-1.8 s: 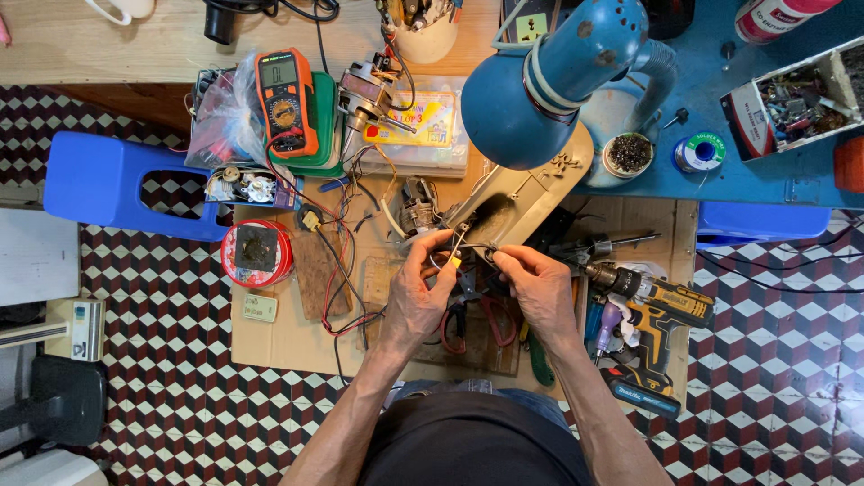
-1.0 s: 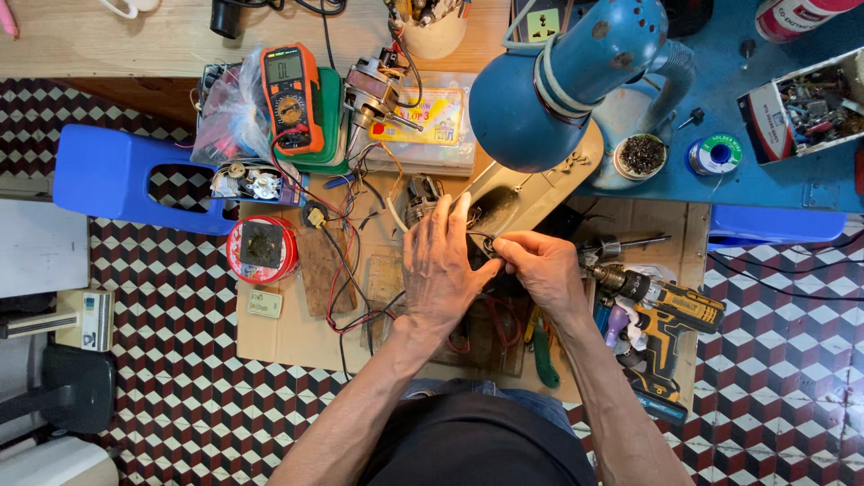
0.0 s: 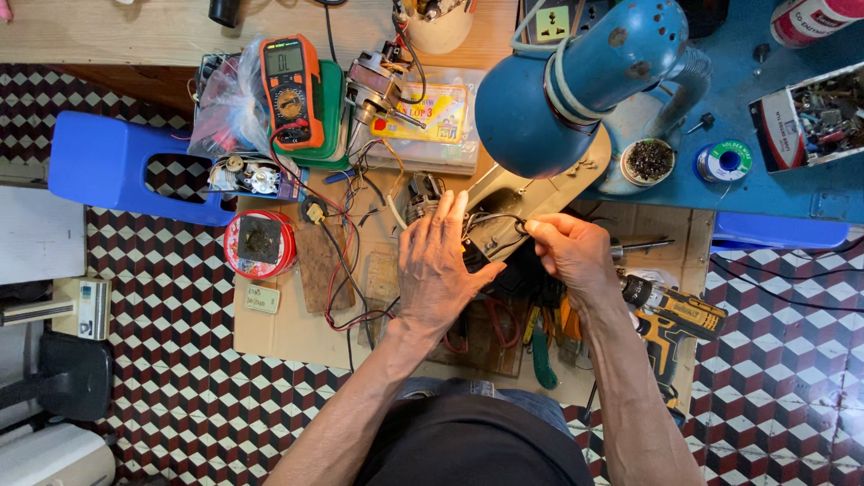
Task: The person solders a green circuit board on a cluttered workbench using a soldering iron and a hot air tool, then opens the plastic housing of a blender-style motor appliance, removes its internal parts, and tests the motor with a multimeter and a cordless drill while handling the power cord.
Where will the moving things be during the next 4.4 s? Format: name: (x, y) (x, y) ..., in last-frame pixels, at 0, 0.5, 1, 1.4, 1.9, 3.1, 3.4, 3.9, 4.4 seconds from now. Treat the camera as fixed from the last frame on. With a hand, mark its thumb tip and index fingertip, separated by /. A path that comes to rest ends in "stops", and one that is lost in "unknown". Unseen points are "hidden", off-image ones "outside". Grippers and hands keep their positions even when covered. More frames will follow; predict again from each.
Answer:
grey plastic appliance housing with attached motor and circuit board: (521, 205) (523, 204) (527, 199) (524, 193) (519, 184) (506, 183) stops
left hand: (500, 268)/(459, 193) (498, 268)/(460, 191) (506, 264)/(469, 191) (508, 260)/(467, 190) (495, 254)/(453, 180) (471, 251)/(445, 160) stops
right hand: (531, 223)/(525, 225) (521, 233)/(527, 226) (512, 248)/(520, 235) (523, 232)/(528, 225) (513, 231)/(516, 214) (493, 230)/(501, 211) (498, 228)/(504, 209) (494, 237)/(495, 222) (508, 236)/(509, 219)

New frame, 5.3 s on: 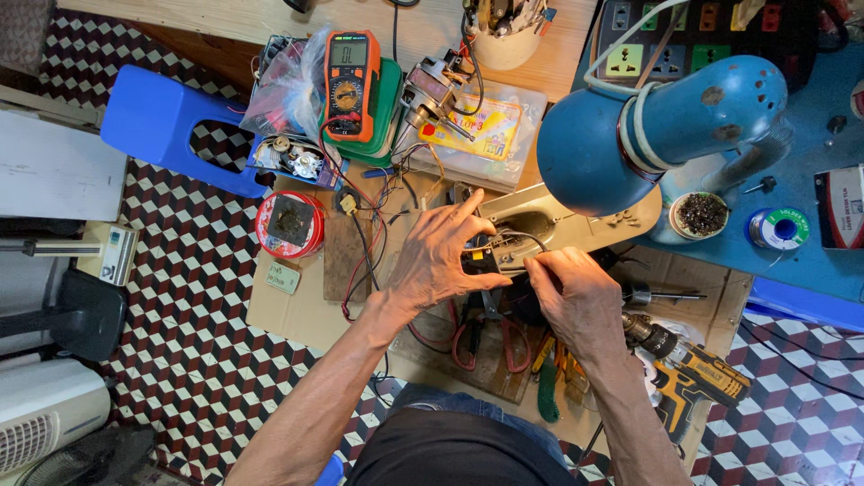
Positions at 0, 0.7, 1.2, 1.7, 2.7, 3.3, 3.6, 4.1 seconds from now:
grey plastic appliance housing with attached motor and circuit board: (547, 227) (541, 220) (527, 239) (507, 296) (573, 339) (545, 256) (493, 244) (455, 208)
left hand: (505, 284)/(487, 229) (509, 293)/(490, 247) (504, 302)/(485, 260) (395, 299)/(389, 272) (471, 378)/(467, 355) (481, 265)/(477, 256) (423, 240)/(429, 230) (370, 224)/(377, 218)
right hand: (530, 265)/(538, 263) (508, 237)/(508, 225) (574, 274)/(572, 263) (594, 406)/(594, 390) outside/(571, 476) (547, 393)/(548, 367) (471, 314)/(495, 276) (427, 286)/(444, 250)

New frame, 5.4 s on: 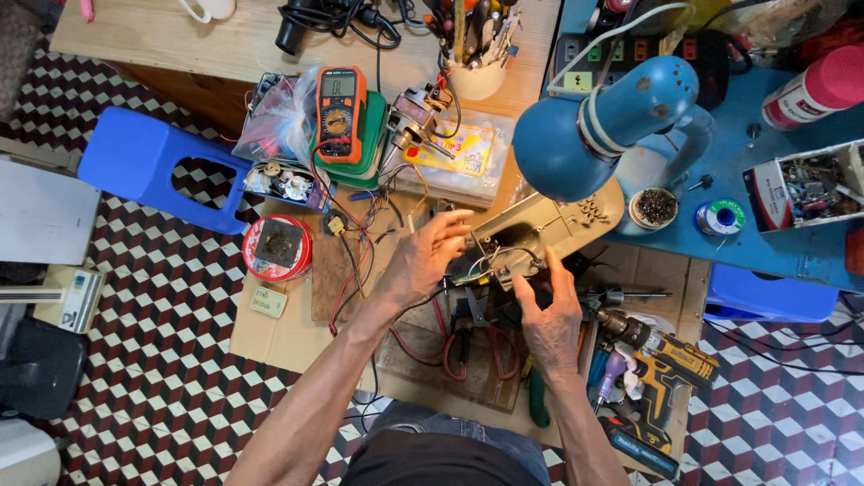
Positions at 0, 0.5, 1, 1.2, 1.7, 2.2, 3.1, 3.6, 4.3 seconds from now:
grey plastic appliance housing with attached motor and circuit board: (540, 229) (506, 249) (508, 242) (514, 236) (483, 274) (485, 337) (385, 379) (372, 366) (362, 373)
left hand: (460, 238)/(468, 216) (396, 269)/(410, 279) (405, 286)/(412, 278) (419, 276)/(427, 286) (429, 254)/(450, 264) (463, 278)/(475, 286) (415, 351)/(416, 349) (399, 349)/(387, 339) (388, 342)/(365, 330)
right hand: (520, 280)/(549, 248) (523, 367)/(562, 350) (546, 267)/(548, 267) (538, 249)/(532, 245) (492, 305)/(489, 305) (493, 372)/(485, 367) (502, 468)/(505, 467) (760, 350)/(756, 345) (628, 385)/(648, 391)

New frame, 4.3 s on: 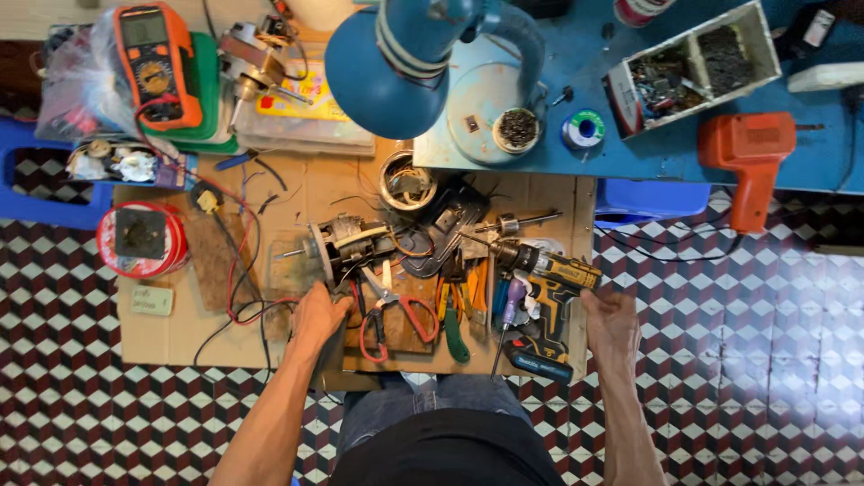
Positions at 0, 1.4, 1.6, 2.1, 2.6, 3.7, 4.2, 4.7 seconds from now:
yellow and black cordless drill: (555, 286) (438, 304) (441, 305) (444, 307) (453, 297) (449, 302) (485, 320) (547, 267)
left hand: (349, 301)/(322, 294) (369, 301)/(345, 292) (368, 300)/(346, 292) (367, 301)/(345, 293) (359, 304)/(341, 305) (360, 305)/(334, 309) (360, 303)/(343, 290) (354, 291)/(336, 272)
right hand: (585, 294)/(603, 297) (426, 316)/(432, 308) (430, 316)/(436, 311) (430, 317)/(436, 315) (441, 307)/(441, 310) (439, 307)/(438, 309) (476, 326)/(471, 317) (535, 270)/(534, 265)

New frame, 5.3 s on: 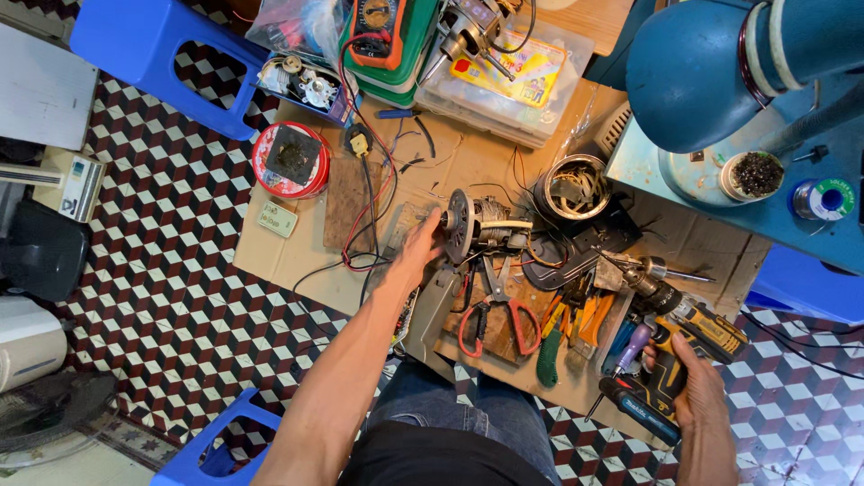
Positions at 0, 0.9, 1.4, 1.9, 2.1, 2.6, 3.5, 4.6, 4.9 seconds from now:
grey plastic appliance housing with attached motor and circuit board: (432, 308) (437, 301) (451, 329) (503, 343) (525, 354) (498, 327) (498, 314) (508, 344) (511, 345)
yellow and black cordless drill: (689, 335) (680, 340) (680, 340) (680, 340) (680, 340) (680, 340) (680, 340) (685, 347) (767, 413)
left hand: (437, 211)/(439, 217) (436, 215)/(441, 226) (436, 223)/(427, 208) (437, 205)/(421, 175) (410, 202)/(416, 186) (356, 204)/(379, 183) (365, 201)/(384, 200) (406, 245)/(424, 246) (411, 239)/(432, 240)
right hand: (675, 337)/(664, 333) (418, 299)/(464, 292) (439, 322)/(448, 301) (497, 311)/(485, 310) (540, 298)/(507, 296) (575, 331)/(560, 306) (567, 308)/(541, 305) (643, 353)/(647, 354) (700, 416)/(737, 408)

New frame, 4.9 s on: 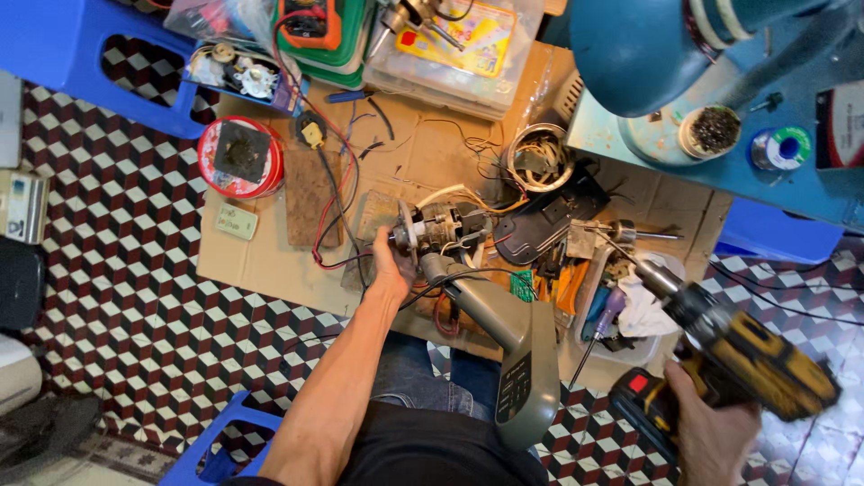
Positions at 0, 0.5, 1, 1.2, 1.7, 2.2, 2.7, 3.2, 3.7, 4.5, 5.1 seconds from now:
grey plastic appliance housing with attached motor and circuit board: (497, 319) (505, 301) (511, 295) (512, 296) (511, 293) (516, 285) (510, 288) (507, 291) (496, 299) stops
yellow and black cordless drill: (736, 358) (618, 290) (604, 281) (606, 281) (595, 283) (590, 277) (595, 281) (596, 290) (657, 328) (675, 315) (673, 308)
left hand: (388, 226)/(409, 224) (397, 210)/(416, 220) (404, 206)/(421, 214) (405, 203)/(424, 214) (407, 198)/(423, 214) (408, 196)/(423, 212) (400, 200)/(379, 198) (493, 231)/(507, 219) (485, 227)/(488, 229) (463, 192)/(465, 189) (433, 220)/(444, 207)
right hand: (676, 367)/(709, 355) (601, 318)/(577, 300) (572, 310)/(583, 279) (576, 310)/(588, 282) (583, 316)/(585, 283) (590, 321)/(588, 247) (600, 333)/(598, 290) (599, 331)/(597, 296) (623, 349)/(630, 326) (644, 323)/(642, 325) (628, 320)/(630, 316)

